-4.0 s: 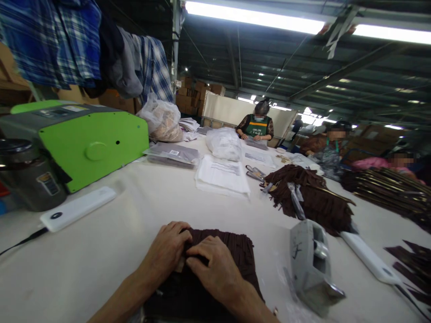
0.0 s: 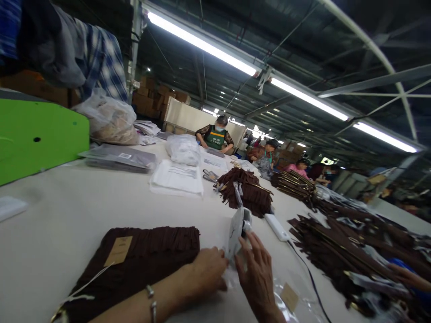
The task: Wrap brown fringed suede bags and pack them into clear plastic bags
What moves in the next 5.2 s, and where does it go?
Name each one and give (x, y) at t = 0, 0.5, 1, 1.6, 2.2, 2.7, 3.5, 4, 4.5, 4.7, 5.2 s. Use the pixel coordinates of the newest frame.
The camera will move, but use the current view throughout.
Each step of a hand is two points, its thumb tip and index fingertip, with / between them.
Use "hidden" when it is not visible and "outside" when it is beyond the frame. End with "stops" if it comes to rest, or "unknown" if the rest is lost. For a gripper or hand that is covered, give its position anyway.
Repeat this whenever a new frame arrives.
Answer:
small translucent plastic packet: hidden hidden (190, 250) (155, 246) (148, 261) hidden hidden hidden hidden hidden hidden
left hand: (224, 285)/(224, 265) (229, 267)/(232, 262) (196, 235)/(188, 242) (139, 237)/(142, 244) (138, 277)/(154, 239) unknown
right hand: (239, 256)/(239, 239) (248, 242)/(262, 227) (205, 261)/(211, 223) (183, 247)/(169, 239) (157, 261)/(154, 237) (183, 189)/(180, 187) (183, 181)/(184, 182) (182, 178)/(181, 181) (177, 188)/(175, 189) (179, 188)/(176, 191) (177, 186)/(182, 187)

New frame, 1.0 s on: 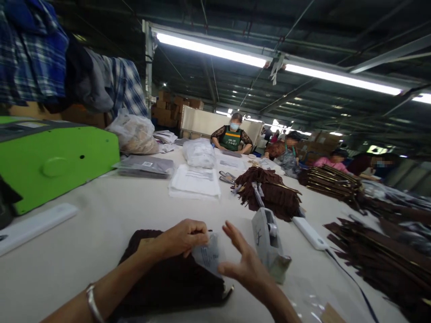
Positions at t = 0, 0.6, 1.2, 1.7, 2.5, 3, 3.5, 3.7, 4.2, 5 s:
small translucent plastic packet: (207, 254) (175, 248) (171, 262) hidden hidden hidden hidden hidden hidden (178, 246)
clear plastic bag with printed text: (195, 182) (195, 182) (195, 182) (195, 182) (192, 179) (192, 177) (192, 177) (192, 177) (193, 179) (188, 191)
left hand: (211, 239)/(204, 246) (159, 238)/(163, 245) (162, 276)/(174, 241) unknown
right hand: (223, 267)/(227, 227) (201, 250)/(187, 242) (178, 263)/(174, 239) (200, 192)/(198, 189) (200, 184)/(201, 185) (199, 180)/(198, 184) (195, 191)/(193, 192) (196, 191)/(194, 194) (194, 189)/(199, 190) (215, 203)/(214, 204)

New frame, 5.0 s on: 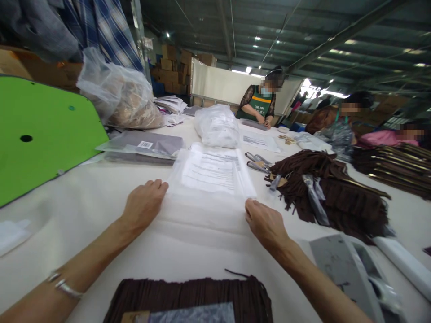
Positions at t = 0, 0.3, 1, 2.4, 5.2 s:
clear plastic bag with printed text: (205, 193) (200, 196) (192, 201) (194, 203) (197, 211)
left hand: (160, 192)/(166, 196) (149, 206)/(151, 213) (155, 213)/(158, 212) (153, 214)/(157, 213) (160, 218)/(159, 222)
right hand: (250, 214)/(247, 215) (251, 225)/(257, 228) (236, 275)/(239, 269) (243, 285)/(245, 282) unknown

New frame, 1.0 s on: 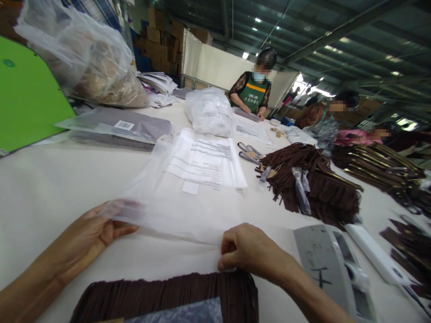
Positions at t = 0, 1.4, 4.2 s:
clear plastic bag with printed text: (178, 193) (181, 194) (185, 203)
left hand: (132, 207)/(137, 205) (129, 209)/(136, 207) (140, 213)/(139, 216)
right hand: (224, 269)/(227, 262) (231, 277)/(233, 273) unknown

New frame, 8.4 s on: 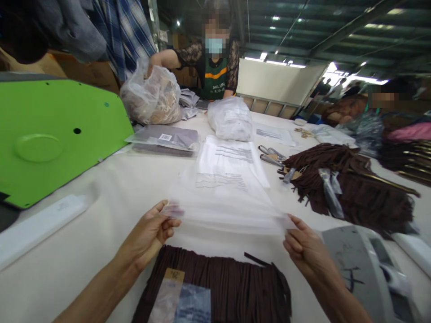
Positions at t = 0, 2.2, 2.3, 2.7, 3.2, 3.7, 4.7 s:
brown fringed suede bag: (215, 291) outside outside outside outside outside outside
small translucent plastic packet: (184, 303) (184, 303) (184, 303) (184, 303) (189, 320) outside outside
clear plastic bag with printed text: (226, 203) (216, 278) (221, 260) (219, 270) (224, 266) (218, 268) (223, 268)
left hand: (179, 210)/(174, 208) (130, 304)/(137, 286) (142, 286)/(147, 272) (147, 293)/(161, 280) (168, 295)/(174, 282) (187, 303)/(206, 284) (195, 289)/(202, 279)

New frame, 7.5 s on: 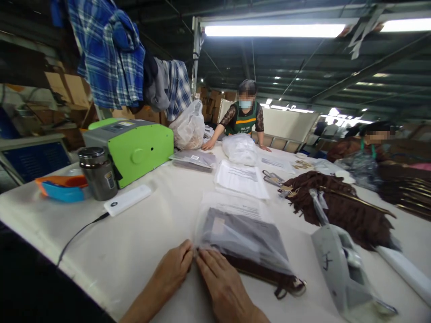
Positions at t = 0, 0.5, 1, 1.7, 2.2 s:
brown fringed suede bag: (246, 247) (240, 242) (235, 239) (237, 234) (238, 227)
clear plastic bag with printed text: (239, 233) (233, 233) (228, 238) (234, 240) (236, 234)
left hand: (191, 250)/(191, 258) (183, 264)/(189, 264) unknown

